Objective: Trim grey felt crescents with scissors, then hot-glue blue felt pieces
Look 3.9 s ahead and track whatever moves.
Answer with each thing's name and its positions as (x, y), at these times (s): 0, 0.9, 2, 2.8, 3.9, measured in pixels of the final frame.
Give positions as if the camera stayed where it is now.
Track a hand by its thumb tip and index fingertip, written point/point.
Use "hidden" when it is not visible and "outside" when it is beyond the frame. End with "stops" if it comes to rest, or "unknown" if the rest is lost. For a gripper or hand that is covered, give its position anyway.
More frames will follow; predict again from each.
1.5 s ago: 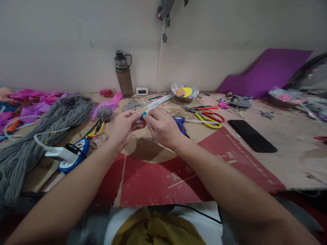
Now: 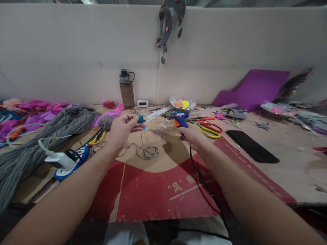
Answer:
blue hot glue gun: (179, 118) (167, 120) stops
right hand: (176, 129)/(176, 127) (164, 132)/(163, 130) (164, 133)/(163, 128) (164, 133)/(162, 127) (165, 132)/(163, 125)

